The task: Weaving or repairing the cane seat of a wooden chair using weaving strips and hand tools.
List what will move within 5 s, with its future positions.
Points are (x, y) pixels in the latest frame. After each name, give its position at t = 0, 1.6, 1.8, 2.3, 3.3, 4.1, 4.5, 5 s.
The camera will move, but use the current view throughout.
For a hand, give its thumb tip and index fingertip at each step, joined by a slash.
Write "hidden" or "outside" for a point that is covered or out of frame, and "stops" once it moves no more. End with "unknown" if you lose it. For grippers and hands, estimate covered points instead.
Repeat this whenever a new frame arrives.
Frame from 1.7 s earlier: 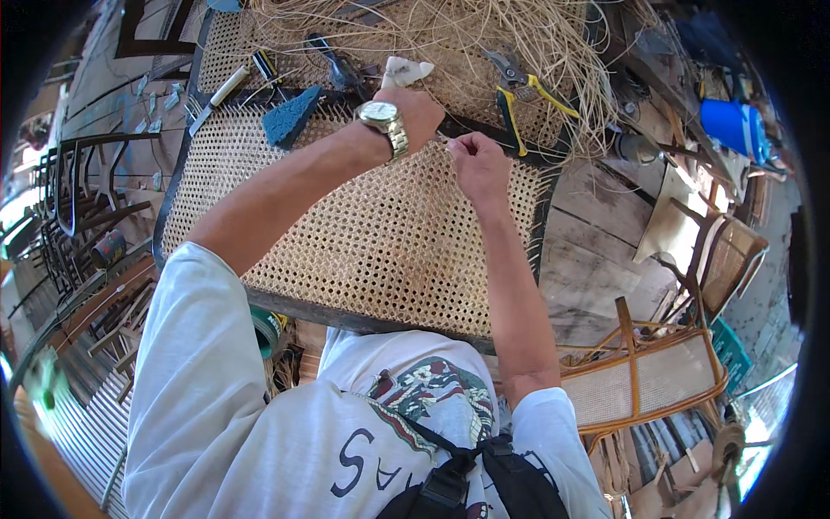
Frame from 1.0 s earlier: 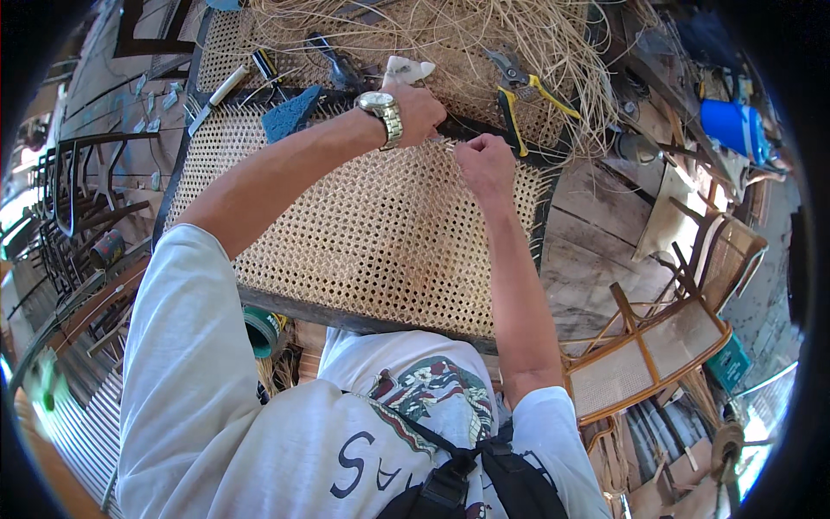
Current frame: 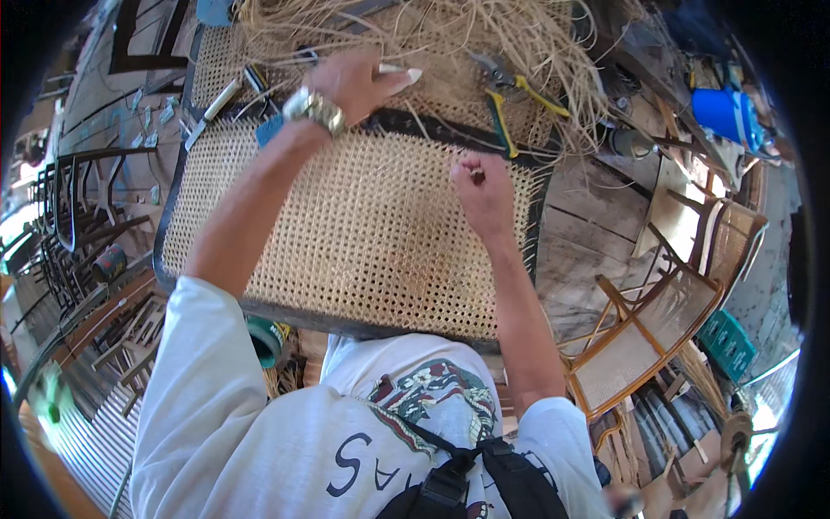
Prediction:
yellow-handled pruning shears: (506, 88) (516, 193) (469, 195) (441, 173) (486, 87) stops
flat metal knife blade: (393, 70) (425, 121) (415, 107) (409, 107) (412, 127) (417, 121) (368, 150) (245, 243)
left hand: (415, 88)/(380, 90) (412, 134)/(405, 130) (416, 127)/(399, 124) (412, 120)/(394, 120) (407, 136)/(408, 126) (415, 134)/(403, 137) (383, 157)/(372, 162) (261, 227)/(257, 230)
right hand: (455, 172)/(461, 170) (511, 233)/(507, 188) (469, 213)/(465, 202) (436, 174)/(438, 181) (435, 140)/(442, 131) (426, 145)/(428, 143) (429, 145)/(436, 141) (432, 138)/(438, 139)

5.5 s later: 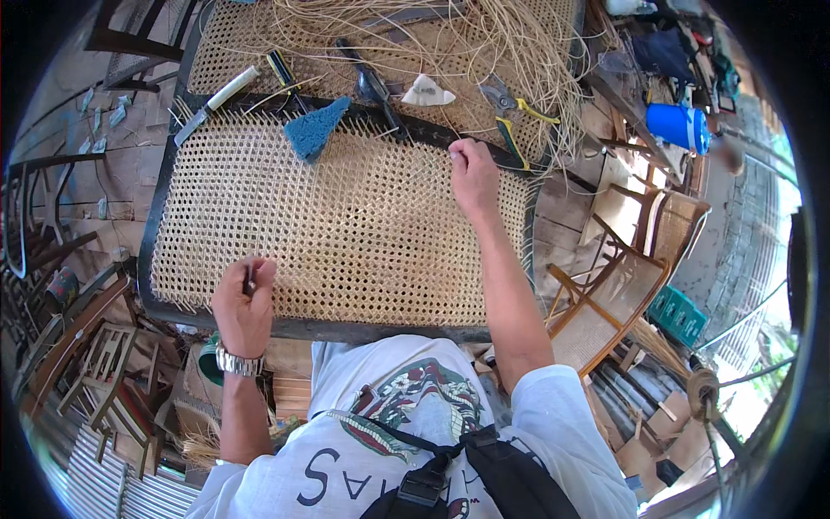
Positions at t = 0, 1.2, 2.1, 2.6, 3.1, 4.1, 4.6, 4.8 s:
flat metal knife blade: (249, 276) (249, 256) (251, 244) (273, 255) (264, 249) (211, 261) (214, 266) (215, 266)
black and yellow screwdriver: (283, 71) (283, 71) (283, 71) (282, 64) (537, 113) (507, 157) (511, 142) (510, 149)
left hand: (267, 266)/(261, 268) (252, 259)/(243, 257) (253, 251)/(245, 256) (271, 264)/(262, 258) (269, 253)/(257, 253) (223, 256)/(211, 266) stops
right hand: (454, 152)/(456, 149) (450, 169)/(450, 154) (445, 157)/(451, 152) (285, 80)/(313, 66) (516, 101)/(517, 101) (488, 145)/(489, 143) (493, 131)/(490, 132) (492, 135)/(491, 134)

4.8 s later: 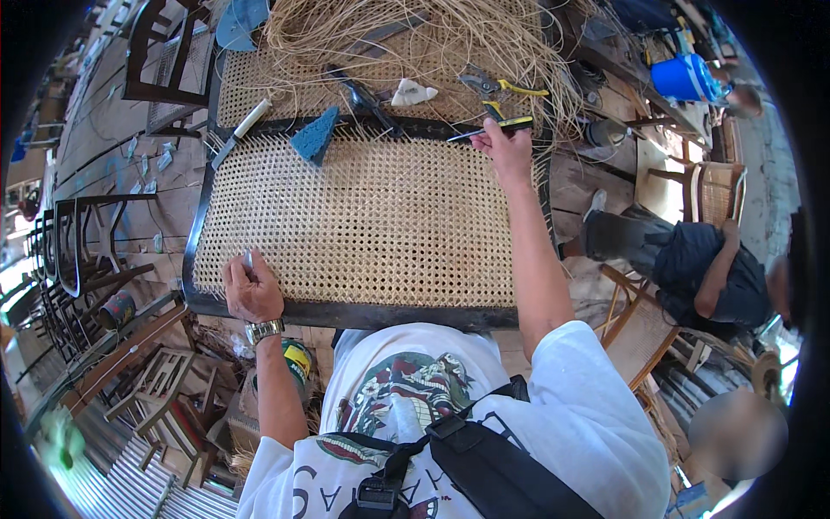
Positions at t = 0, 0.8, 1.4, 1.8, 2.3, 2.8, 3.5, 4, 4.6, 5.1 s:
flat metal knife blade: (248, 261) (253, 259) (238, 246) (229, 242) (228, 247) (220, 227) (211, 202) (218, 205) (216, 211) (214, 213)
black and yellow screwdriver: (501, 126) (451, 120) (507, 120) (476, 84) hidden hidden hidden hidden hidden hidden
left hand: (253, 252)/(249, 264) (255, 252)/(252, 263) (242, 242)/(227, 245) (234, 232)/(218, 236) (248, 232)/(229, 223) (242, 204)/(231, 212) (227, 201)/(213, 203) (224, 207)/(214, 215) (221, 209)/(210, 217) (220, 212)/(210, 217)
right hand: (486, 120)/(486, 120) (440, 125)/(452, 116) (484, 101)/(479, 106) (439, 84)/(451, 86) (524, 242)/(551, 222) (557, 241)/(575, 236) (559, 255)/(572, 255) stops

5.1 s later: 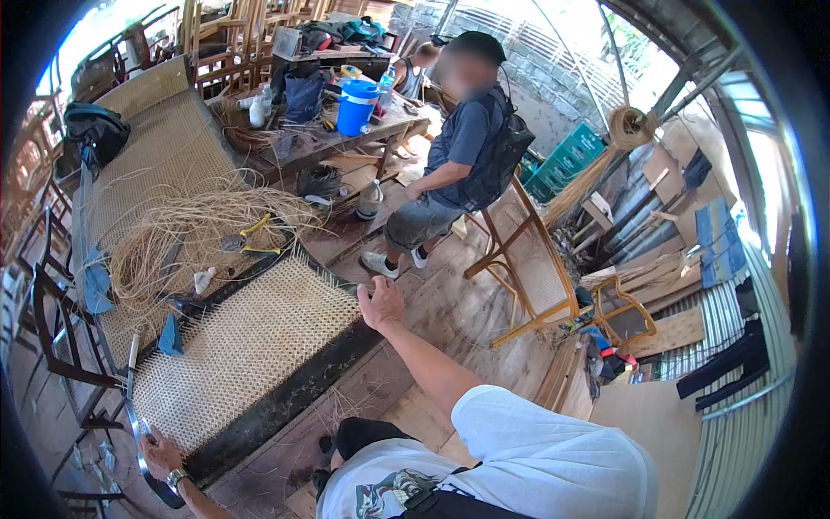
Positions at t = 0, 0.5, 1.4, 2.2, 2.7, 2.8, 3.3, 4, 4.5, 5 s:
flat metal knife blade: (147, 431) (150, 431) (146, 430) (278, 371) (287, 361) (288, 360) (317, 302) (311, 280) (328, 277) (335, 274)
left hand: (149, 426)/(147, 438) (153, 428)/(149, 438) (151, 426)/(151, 442) (280, 369)/(283, 385) (288, 360)/(288, 375) (289, 361)/(289, 375) (318, 305)/(312, 313) (315, 271)/(315, 271) (329, 269)/(333, 268) (342, 273)/(347, 271)
right hand: (362, 287)/(376, 279) (364, 288)/(379, 280) (365, 284)/(374, 287) (343, 288)/(350, 289) (346, 286)/(351, 284) (353, 289)/(359, 289) (355, 296)/(364, 299) (370, 303)/(370, 310) (372, 299)/(371, 304) (376, 296)/(375, 302)

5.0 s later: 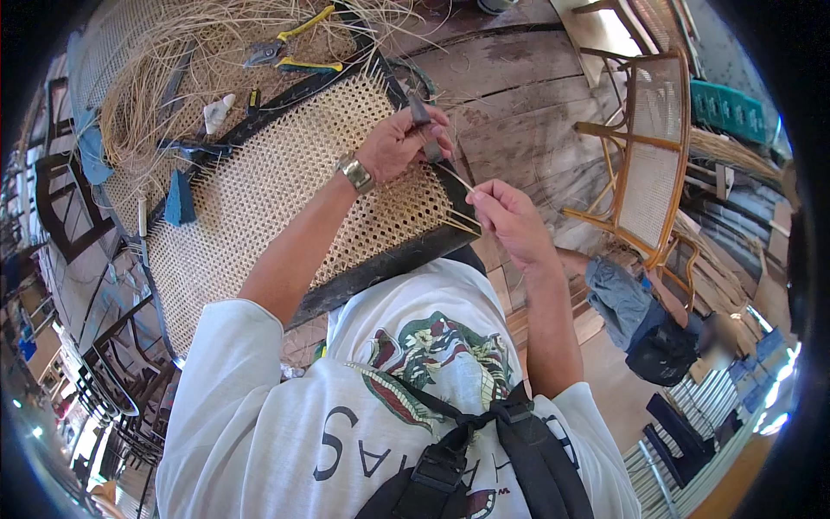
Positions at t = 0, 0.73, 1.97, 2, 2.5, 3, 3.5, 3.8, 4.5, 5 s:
flat metal knife blade: (424, 126) (395, 120) (424, 133) (424, 134) (432, 138) (432, 137) (440, 144) (442, 145) (439, 136) (433, 131)
short cane stick: (459, 179) hidden (408, 140) (407, 140) (416, 147) (436, 145) (503, 183) (499, 185) (516, 194) (486, 118)
left hand: (437, 130)/(445, 126) (411, 117)/(421, 114) (409, 143)/(421, 135) (409, 142)/(420, 134) (415, 151)/(425, 146) (416, 148)/(424, 140) (420, 150)/(418, 144) (422, 148)/(422, 143) (420, 146)/(420, 141) (428, 148)/(428, 141)
right hand: (475, 195)/(469, 201) (434, 245)/(431, 241) (443, 158)/(442, 151) (443, 158)/(442, 151) (442, 157)/(449, 155) (444, 155)/(441, 145) (496, 209)/(492, 209) (493, 209)/(488, 210) (505, 218)/(501, 217) (476, 155)/(469, 154)

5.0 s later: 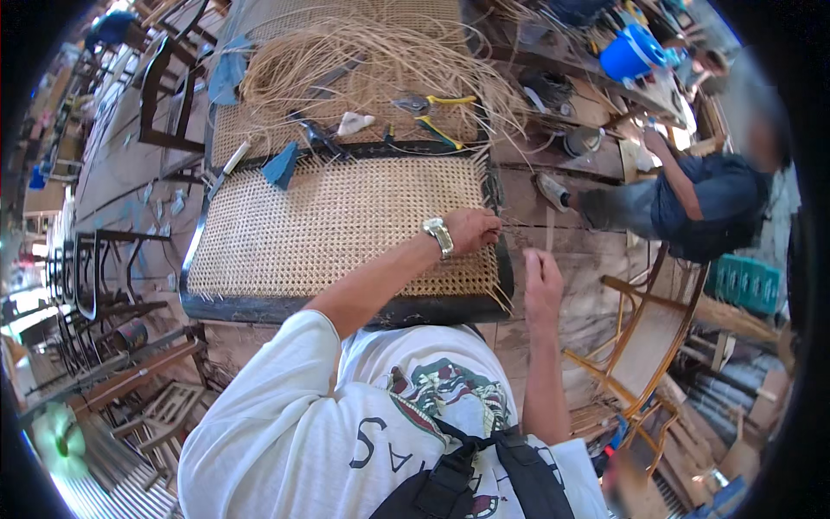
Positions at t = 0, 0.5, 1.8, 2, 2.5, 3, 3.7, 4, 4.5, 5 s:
flat metal knife blade: (506, 227) hidden (492, 236) (489, 234) (482, 236) (492, 235) (482, 216) stops
black and yellow screwdriver: (388, 135) (388, 135) (551, 214) (546, 207) (516, 203) (630, 280) (597, 311) (576, 316) (565, 308) (572, 290)
left hand: (496, 238)/(498, 233) (505, 240)/(508, 232) (486, 236)/(489, 230) (476, 236)/(485, 229) (487, 242)/(491, 233) (488, 239)/(490, 235) (487, 235)/(482, 227) stops
right hand: (532, 256)/(527, 254) (399, 166)/(398, 135) (554, 191)/(549, 213) (524, 190)/(522, 206) (493, 201)/(501, 215) (630, 254)/(626, 277) (599, 287)/(594, 309) (583, 290)/(574, 309) (576, 293)/(556, 299) (586, 275)/(564, 280)

